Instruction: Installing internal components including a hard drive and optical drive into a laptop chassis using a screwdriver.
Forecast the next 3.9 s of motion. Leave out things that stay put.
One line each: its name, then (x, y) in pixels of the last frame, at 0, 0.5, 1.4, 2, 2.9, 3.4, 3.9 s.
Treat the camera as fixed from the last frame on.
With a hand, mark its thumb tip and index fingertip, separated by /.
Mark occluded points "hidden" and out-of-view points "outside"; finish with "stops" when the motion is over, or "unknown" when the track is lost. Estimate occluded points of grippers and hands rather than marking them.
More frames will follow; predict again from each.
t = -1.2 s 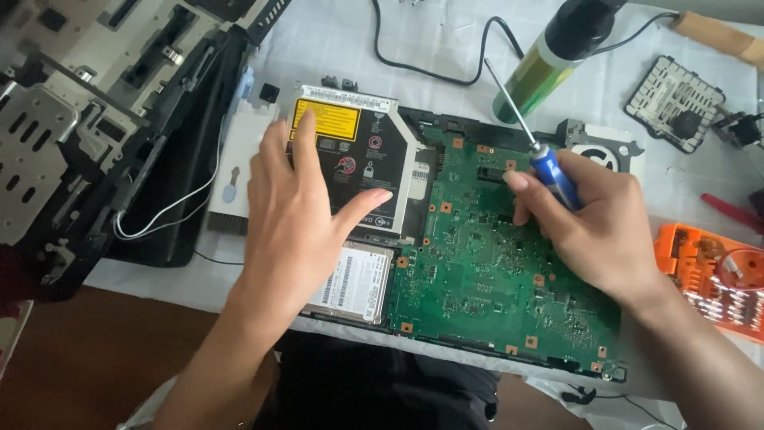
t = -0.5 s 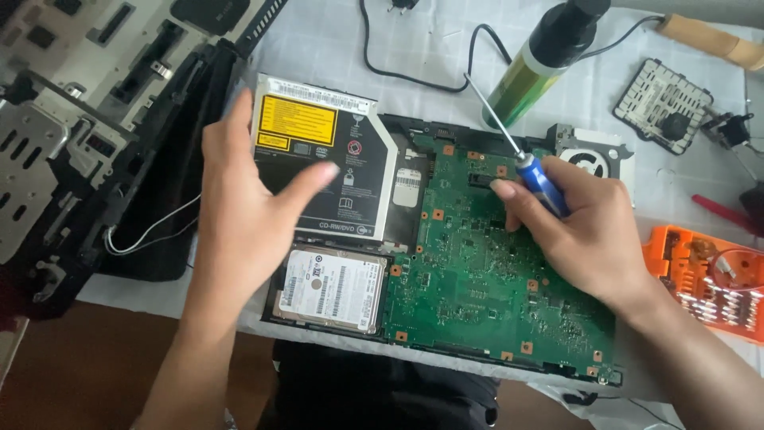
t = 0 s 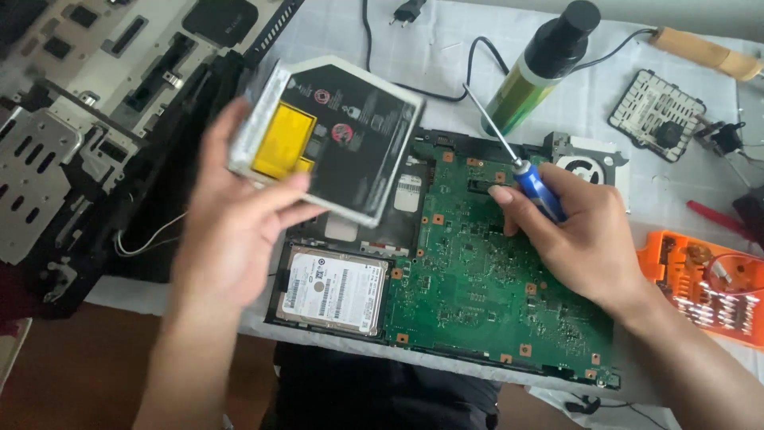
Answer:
slim optical drive: (328, 141) (222, 107) (380, 199) (344, 162) (345, 184) stops
blue-handled screwdriver: (522, 166) (523, 165) (552, 224) (544, 146) (518, 147) (508, 154) (505, 162)
left hand: (291, 176)/(249, 97) (176, 123)/(124, 64) (291, 169)/(300, 177) (281, 155)/(280, 121) (375, 212)/(303, 122) (377, 215)/(307, 136) (353, 201)/(293, 136)
right hand: (497, 195)/(514, 228) (500, 195)/(513, 229) (455, 204)/(491, 219) (462, 192)/(510, 192) (462, 197)/(506, 209) (460, 203)/(501, 210) (463, 208)/(506, 211)

